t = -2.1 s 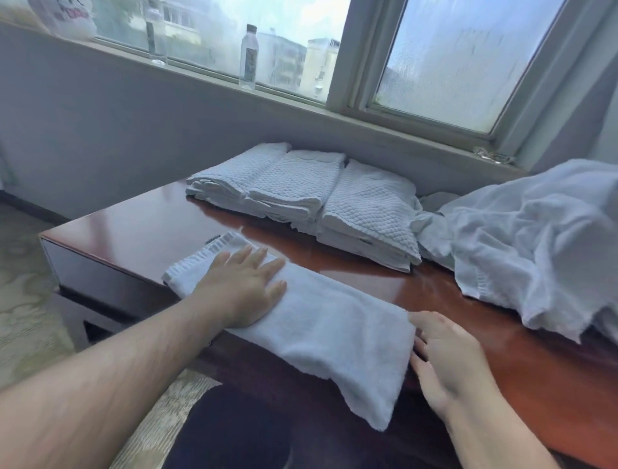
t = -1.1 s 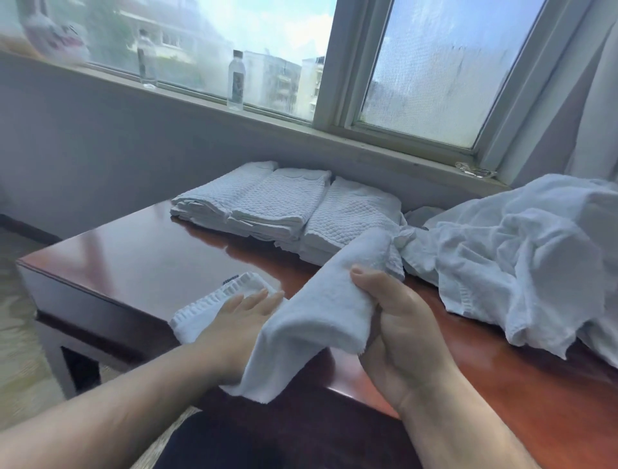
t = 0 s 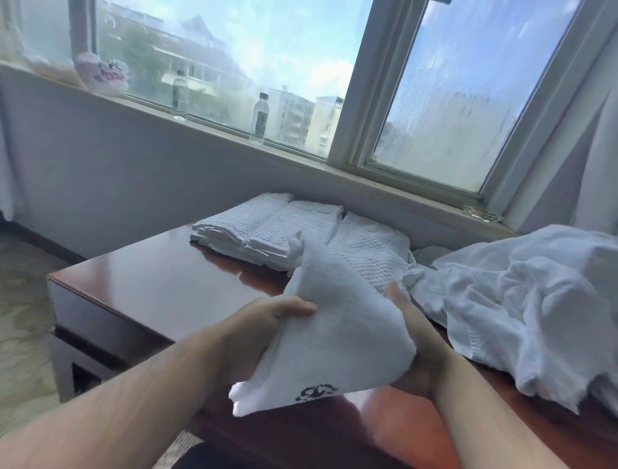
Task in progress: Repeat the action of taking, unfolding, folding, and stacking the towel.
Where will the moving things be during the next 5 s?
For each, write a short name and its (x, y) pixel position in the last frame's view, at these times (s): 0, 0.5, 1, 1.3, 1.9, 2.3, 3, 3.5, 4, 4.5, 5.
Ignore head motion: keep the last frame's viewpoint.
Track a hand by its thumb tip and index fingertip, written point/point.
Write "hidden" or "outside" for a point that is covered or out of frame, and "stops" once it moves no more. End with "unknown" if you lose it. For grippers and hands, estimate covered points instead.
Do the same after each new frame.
white towel with blue flower logo: (333, 338) (360, 309) (384, 252) (373, 236) (368, 244) (365, 252) (360, 246) stops
white towel with reddish-brown logo: (521, 319) (521, 319) (521, 319) (521, 319) (521, 319) (521, 319) (521, 319) (521, 319) (521, 319) (531, 320) (488, 347)
left hand: (316, 318)/(334, 331) (334, 276)/(356, 282) (357, 250)/(370, 242) (346, 232)/(357, 232) (349, 228)/(347, 214) (368, 250)/(348, 233) (360, 282)/(348, 257) (450, 315)/(453, 304) (490, 327)/(494, 313) (476, 301)/(485, 303) (495, 325)/(499, 326)
right hand: (388, 281)/(342, 297) (402, 240)/(385, 244) (414, 207)/(417, 212) (400, 203)/(396, 202) (379, 214)/(379, 212) (356, 228)/(361, 222) (381, 279)/(379, 270) (513, 335)/(507, 327) (574, 333)/(594, 336) (578, 332)/(563, 317) (523, 327)/(512, 353)

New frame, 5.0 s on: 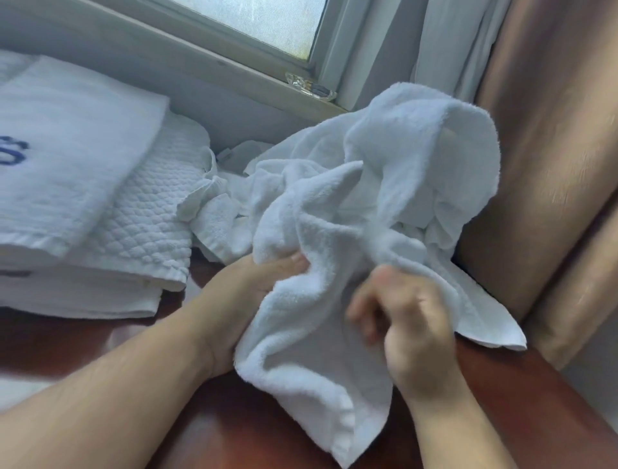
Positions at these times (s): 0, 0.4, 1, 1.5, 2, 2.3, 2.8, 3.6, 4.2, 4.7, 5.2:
white towel with reddish-brown logo: (319, 300) (295, 320) outside outside outside outside outside outside outside outside outside
left hand: (324, 273)/(332, 270) (253, 205)/(279, 207) outside unknown
right hand: (370, 273)/(351, 320) (376, 249)/(351, 229) outside outside outside/(164, 426) outside unknown

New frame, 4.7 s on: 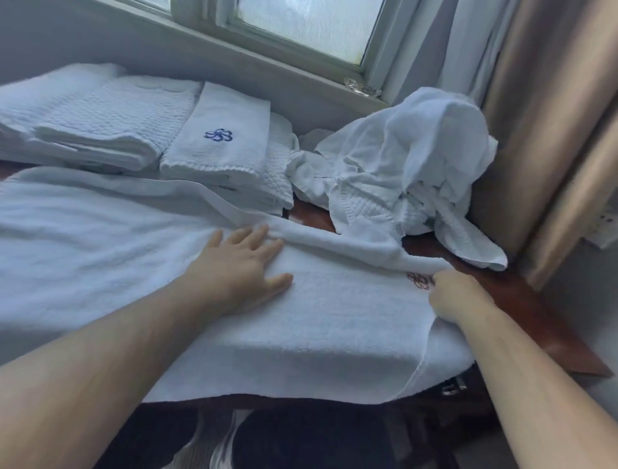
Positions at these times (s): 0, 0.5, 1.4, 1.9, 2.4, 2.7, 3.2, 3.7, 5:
white towel with reddish-brown logo: (227, 295) (230, 297) (224, 293) (233, 294) (245, 288) (251, 298) (254, 303) (252, 306) (262, 313)
left hand: (291, 273)/(282, 235) (290, 291)/(312, 262) (280, 286)/(289, 247) (286, 221)/(273, 202) (274, 231)/(277, 230) (295, 249)/(301, 248) (316, 273)/(311, 273) (328, 277)/(319, 275) (327, 299)/(345, 292)
right hand: (442, 292)/(434, 289) (380, 260)/(392, 277) (365, 226)/(364, 246) (342, 233)/(343, 242) (363, 220)/(361, 234) (410, 232)/(403, 239) (423, 245)/(412, 246) (444, 264)/(439, 252) (465, 288)/(472, 265)

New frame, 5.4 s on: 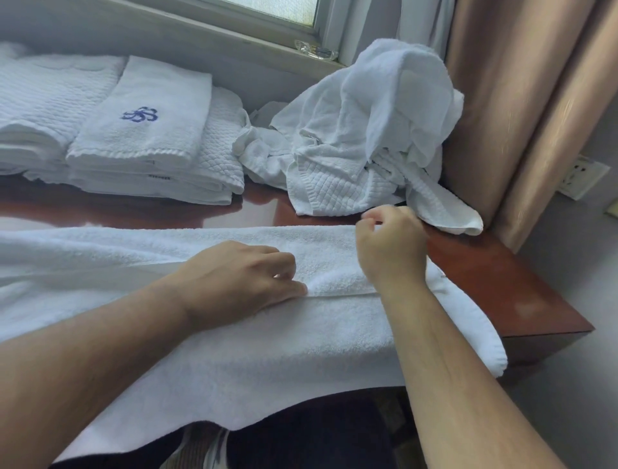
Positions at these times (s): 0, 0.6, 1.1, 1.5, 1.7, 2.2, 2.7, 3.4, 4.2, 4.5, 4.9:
white towel with reddish-brown logo: (212, 314) (162, 324) (132, 313) (127, 292) (125, 291) (114, 284) (89, 292) (102, 293) (92, 281) (96, 288) (88, 291)
left hand: (280, 294)/(301, 285) (79, 291)/(79, 235) outside outside outside outside outside outside outside outside outside
right hand: (371, 218)/(364, 216) (159, 254)/(177, 244) outside outside outside outside outside outside outside/(12, 258) (24, 253)/(47, 268) (4, 262)/(30, 270)

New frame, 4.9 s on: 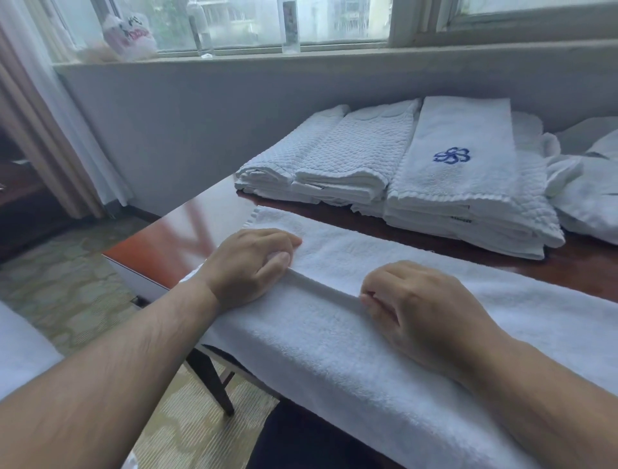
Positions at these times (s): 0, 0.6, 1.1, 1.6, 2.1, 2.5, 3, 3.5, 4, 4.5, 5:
white towel with reddish-brown logo: (406, 329) (412, 322) (404, 332) (435, 347) (481, 360) (522, 372) (510, 370) (507, 369) (506, 361) (551, 391) (570, 413)
left hand: (285, 253)/(288, 261) (294, 250)/(315, 244) (359, 268)/(352, 233) (518, 308)/(517, 263) outside outside outside outside outside outside unknown
right hand: (365, 291)/(369, 297) (358, 289)/(365, 251) (388, 298)/(393, 252) outside outside outside outside outside outside unknown

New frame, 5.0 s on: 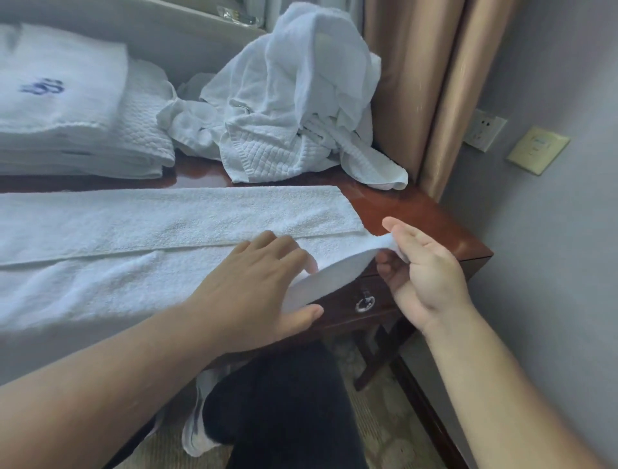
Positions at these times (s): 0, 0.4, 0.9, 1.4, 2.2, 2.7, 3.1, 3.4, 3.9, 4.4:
white towel with reddish-brown logo: (135, 261) (124, 249) (183, 237) (155, 236) (55, 238) outside outside (35, 236) (46, 235) (35, 236)
left hand: (323, 304)/(311, 276) (261, 226)/(253, 243) (266, 180)/(259, 184) (206, 189)/(207, 167) outside outside outside outside outside outside
right hand: (390, 230)/(380, 223) (361, 212)/(365, 215) (346, 169)/(351, 187) (284, 189)/(292, 184) outside outside outside outside/(15, 203) outside outside

